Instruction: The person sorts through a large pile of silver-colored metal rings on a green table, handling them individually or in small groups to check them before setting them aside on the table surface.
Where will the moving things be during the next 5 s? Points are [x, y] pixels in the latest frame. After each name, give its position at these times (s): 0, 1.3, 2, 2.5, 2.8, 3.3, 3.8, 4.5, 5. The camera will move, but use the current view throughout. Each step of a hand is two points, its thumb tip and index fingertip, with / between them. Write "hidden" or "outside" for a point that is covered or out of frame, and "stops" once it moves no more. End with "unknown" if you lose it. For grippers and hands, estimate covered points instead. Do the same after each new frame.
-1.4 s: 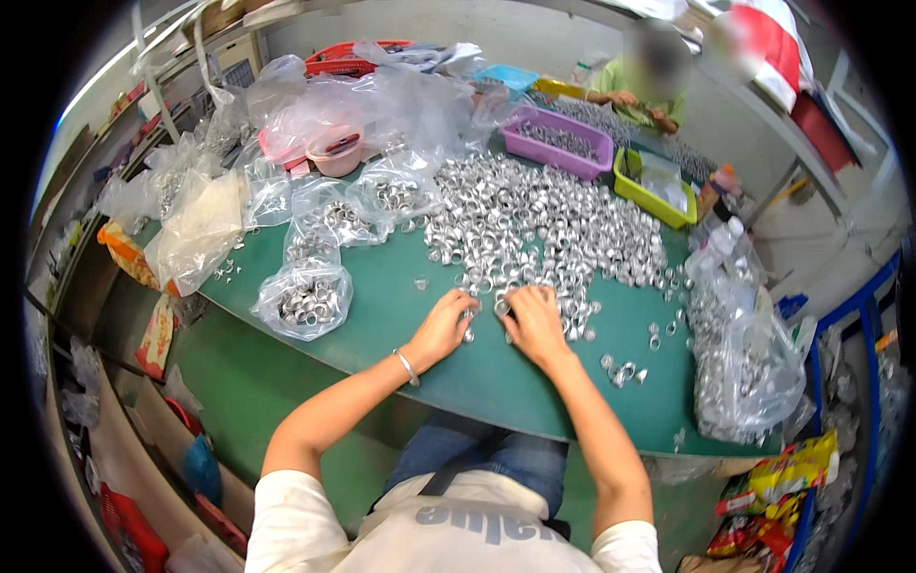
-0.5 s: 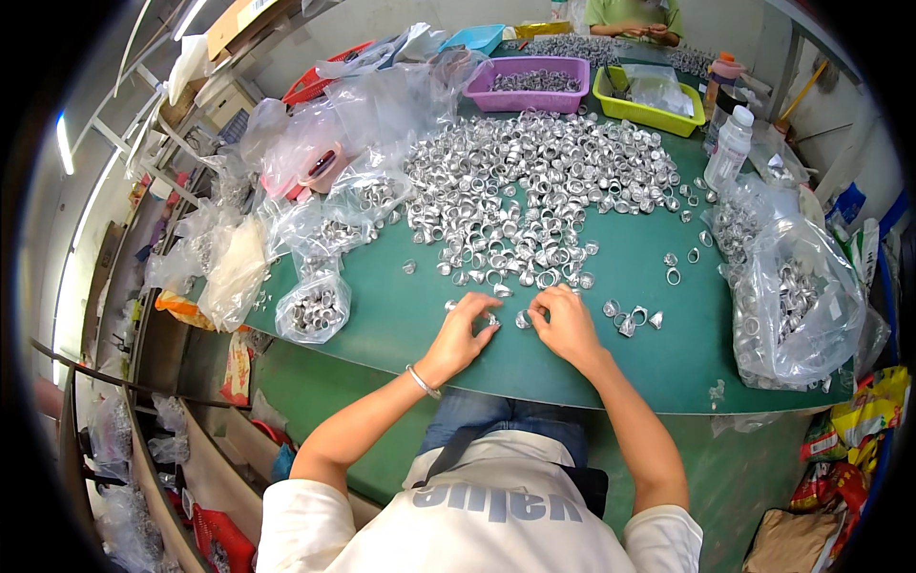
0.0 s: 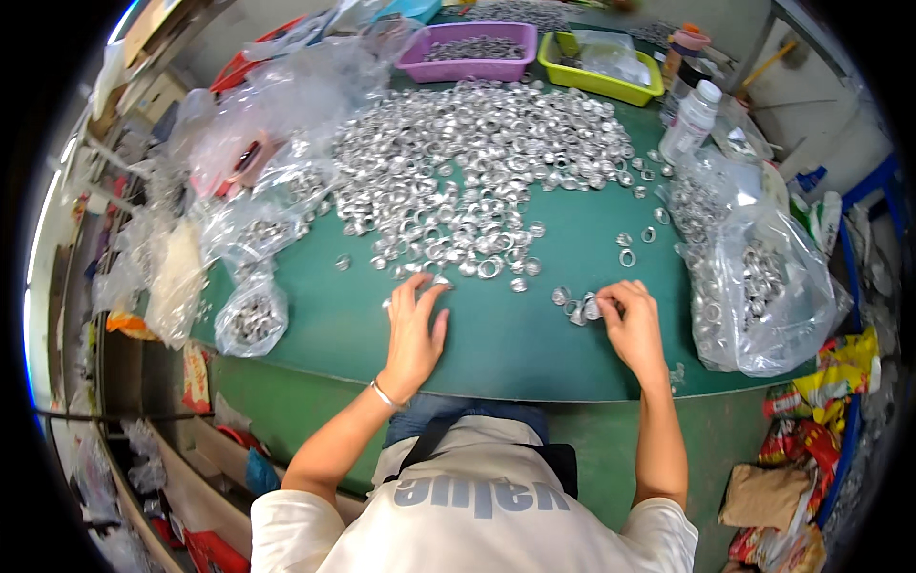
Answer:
silver signet ring: [441, 282] hidden hidden [331, 265] stops
silver signet ring: [386, 304] [386, 304] [386, 304] [392, 308] [421, 326] [417, 352] [343, 301] [341, 310] [339, 316]
silver signet ring: hidden hidden hidden [415, 264] [432, 302] [426, 336] hidden hidden hidden
silver signet ring: hidden hidden hidden hidden hidden hidden [388, 262] [390, 262] [371, 287]
left hand: [442, 315]/[447, 283] [348, 285]/[349, 267] [353, 279]/[353, 264] [404, 317]/[404, 299] [431, 326]/[443, 320] [425, 358]/[448, 327] [352, 329]/[364, 297] [391, 282]/[389, 257] [369, 286]/[380, 285]
right hand: [603, 301]/[603, 301] [477, 322]/[476, 309] [471, 319]/[470, 285] [450, 264]/[448, 270] [478, 289]/[449, 304] [433, 354]/[431, 326] [457, 296]/[455, 278] [461, 287]/[475, 273] [418, 252]/[414, 225]

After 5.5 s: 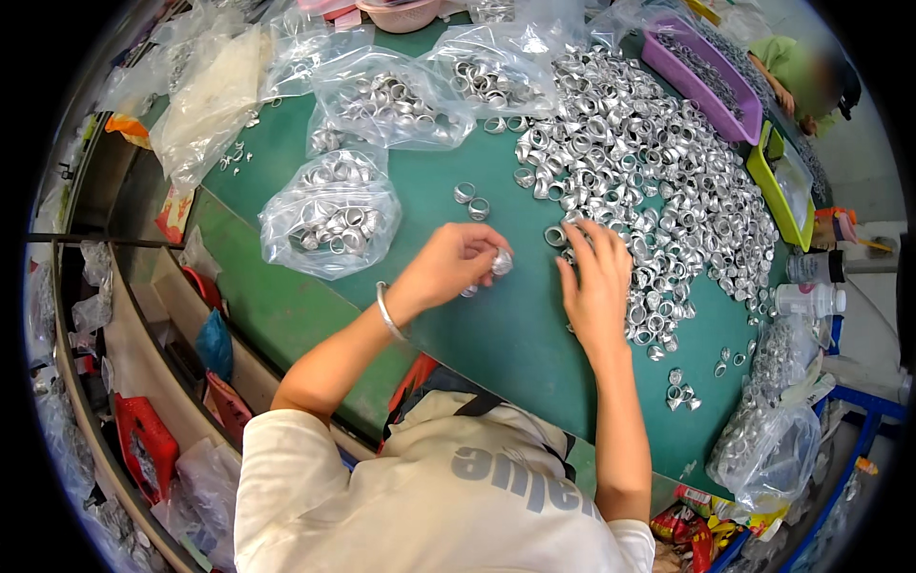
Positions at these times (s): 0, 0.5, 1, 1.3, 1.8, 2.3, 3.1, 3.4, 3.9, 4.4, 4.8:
silver signet ring: [501, 262] [559, 334] [618, 377] [622, 383] [685, 377] hidden hidden hidden hidden hidden hidden
silver signet ring: hidden [625, 313] [635, 373] [668, 395] [690, 405] [696, 393] [724, 383] [724, 378] [709, 330] [699, 320] [699, 320]
left hand: [495, 257]/[509, 255] [552, 325]/[563, 323] [616, 363]/[623, 364] [622, 371]/[627, 369] [685, 371]/[686, 370] [659, 413]/[689, 393] [700, 373]/[721, 363] [698, 352]/[709, 339] [688, 324]/[706, 309] [693, 304]/[702, 293] [695, 305]/[707, 294]
right hand: [561, 262]/[566, 233] [635, 310]/[620, 314] [632, 383]/[629, 371] [663, 406]/[670, 402] [687, 409]/[694, 408] [695, 397]/[696, 391] [723, 381]/[731, 376] [723, 379]/[728, 371] [705, 338]/[715, 324] [725, 340]/[738, 331] [729, 346]/[738, 332]

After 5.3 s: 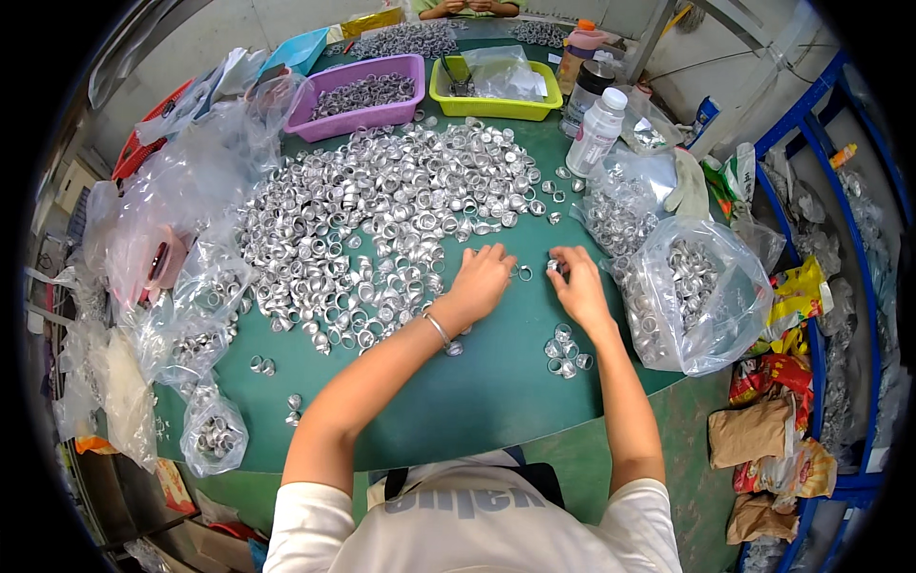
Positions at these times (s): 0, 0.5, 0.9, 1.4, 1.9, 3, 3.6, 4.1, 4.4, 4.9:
silver signet ring: [514, 269] [519, 269] [513, 291] [445, 361] [380, 425] hidden hidden hidden hidden hidden
silver signet ring: [552, 265] [537, 271] [526, 293] [482, 364] hidden hidden hidden hidden hidden hidden
silver signet ring: hidden hidden hidden [370, 388] [370, 388] [346, 382] [312, 371] [565, 256] [581, 263] [510, 308]
left hand: [505, 278]/[509, 262] [505, 275]/[505, 267] [506, 285]/[511, 288] [468, 360]/[481, 358] [390, 428]/[388, 421] [410, 423]/[405, 413] [414, 422]/[411, 404] [404, 425]/[397, 398] [396, 411]/[382, 380] [453, 375]/[448, 335]
right hand: [551, 272]/[554, 253] [532, 281]/[532, 254] [525, 306]/[526, 268] [491, 371]/[471, 349] [416, 415]/[393, 396] [360, 388]/[343, 373] [326, 370]/[307, 365] [570, 268]/[565, 252] [573, 272]/[575, 254] [509, 306]/[497, 303]

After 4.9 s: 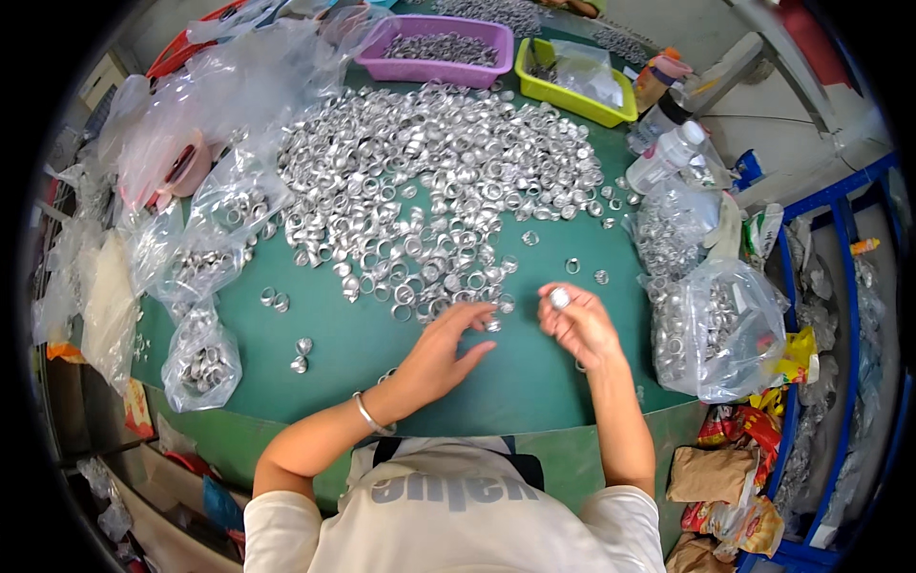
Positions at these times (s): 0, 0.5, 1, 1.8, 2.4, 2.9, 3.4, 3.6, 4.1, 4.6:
silver signet ring: [558, 298] [398, 351] [312, 353] [312, 363] stops
silver signet ring: hidden hidden [467, 316] [456, 326] [421, 365] [540, 358] hidden hidden hidden hidden
silver signet ring: hidden hidden hidden hidden hidden hidden hidden [511, 306] [459, 378] [417, 364]
silver signet ring: hidden hidden hidden hidden hidden hidden hidden hidden [398, 314] [361, 368]
left hand: [488, 352]/[495, 310] [399, 356]/[397, 332] [332, 369]/[322, 350] [393, 376]/[383, 339] [417, 377]/[414, 355] [486, 393]/[495, 357] [457, 343]/[459, 307] [460, 326]/[468, 303] [401, 326]/[403, 299] [368, 383]/[370, 353]
right hand: [555, 296]/[543, 290] [460, 355]/[444, 341] [462, 331]/[458, 304] [467, 332]/[459, 306] [450, 365]/[442, 345] [546, 366]/[549, 355] [576, 331]/[580, 321] [512, 314]/[517, 299] [466, 386]/[469, 373] [425, 374]/[421, 350]

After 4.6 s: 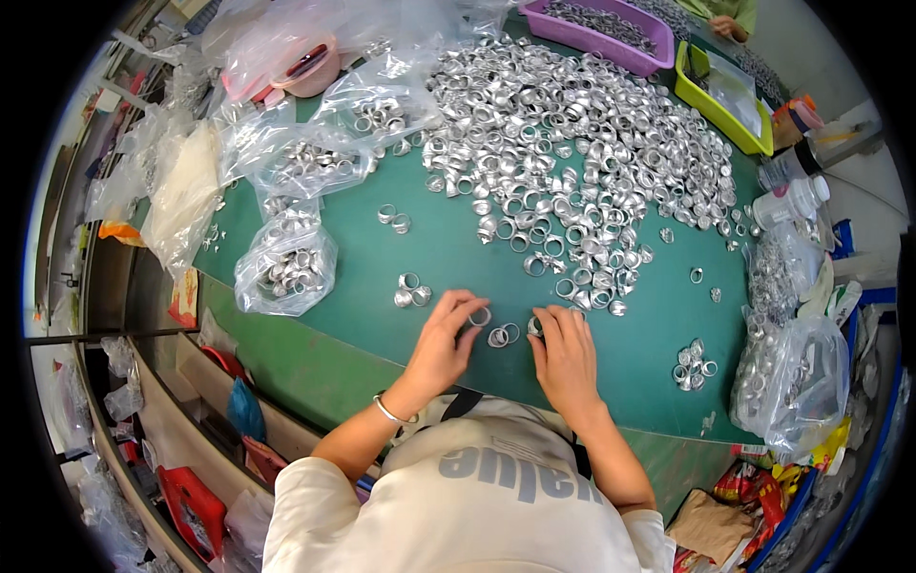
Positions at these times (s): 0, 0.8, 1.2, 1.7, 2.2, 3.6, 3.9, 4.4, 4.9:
silver signet ring: [537, 327] [436, 282] stops
silver signet ring: [479, 315] [475, 337] [489, 332] [573, 340] [445, 286] [375, 232] stops
silver signet ring: hidden hidden hidden hidden hidden [608, 338] [707, 329] stops
left hand: [471, 332]/[486, 301] [479, 351]/[480, 325] [485, 344]/[490, 321] [494, 348]/[499, 314] [434, 293]/[446, 271] [582, 338]/[602, 317] [564, 284]/[579, 257] [603, 286]/[621, 267] [590, 259]/[603, 248]
right hand: [534, 339]/[539, 314] [467, 288]/[462, 264] [519, 348]/[515, 321] [564, 357]/[572, 343] [524, 329]/[520, 304] [612, 347]/[622, 336] [703, 339]/[709, 335] [653, 319]/[660, 301] [640, 273]/[642, 264]

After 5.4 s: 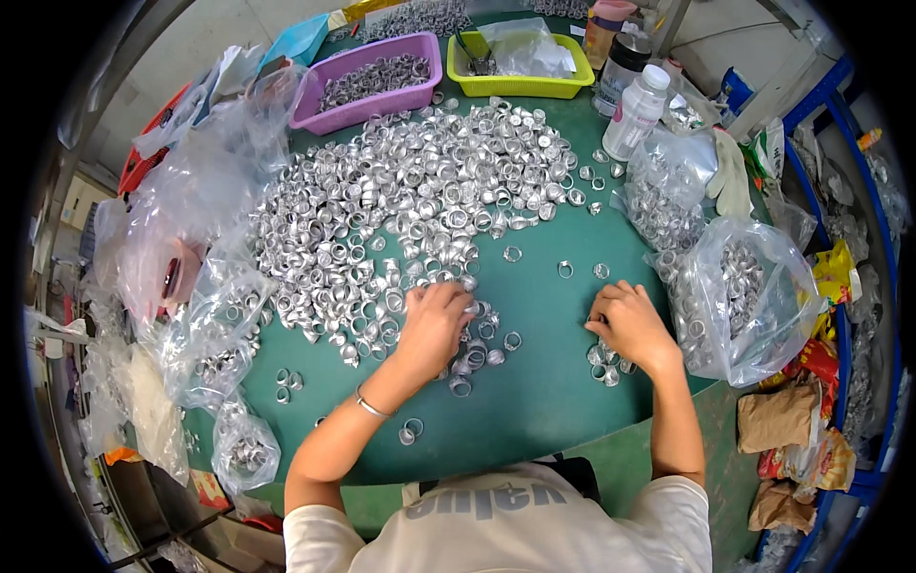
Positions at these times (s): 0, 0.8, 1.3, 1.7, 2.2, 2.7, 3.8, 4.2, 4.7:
silver signet ring: hidden [448, 303] [467, 340] [464, 369] [468, 412] [468, 425] hidden hidden hidden
silver signet ring: hidden [504, 308] [494, 347] [492, 370] [492, 407] [513, 404] hidden hidden hidden
silver ring: [565, 269] [565, 269] [565, 269] [565, 269] [565, 269] [565, 269] [565, 269] [566, 264] [589, 263]
left hand: [465, 317]/[470, 299] [440, 314]/[450, 297] [460, 351]/[468, 319] [463, 384]/[466, 356] [465, 428]/[467, 401] [467, 439]/[469, 415] [558, 335]/[572, 292] [528, 271]/[532, 237] [524, 277]/[527, 258]
right hand: [592, 326]/[595, 318] [506, 305]/[495, 298] [494, 341]/[481, 337] [493, 379]/[477, 364] [472, 421]/[467, 402] [502, 415]/[497, 405] [605, 313]/[600, 299] [567, 273]/[567, 252] [588, 272]/[582, 250]

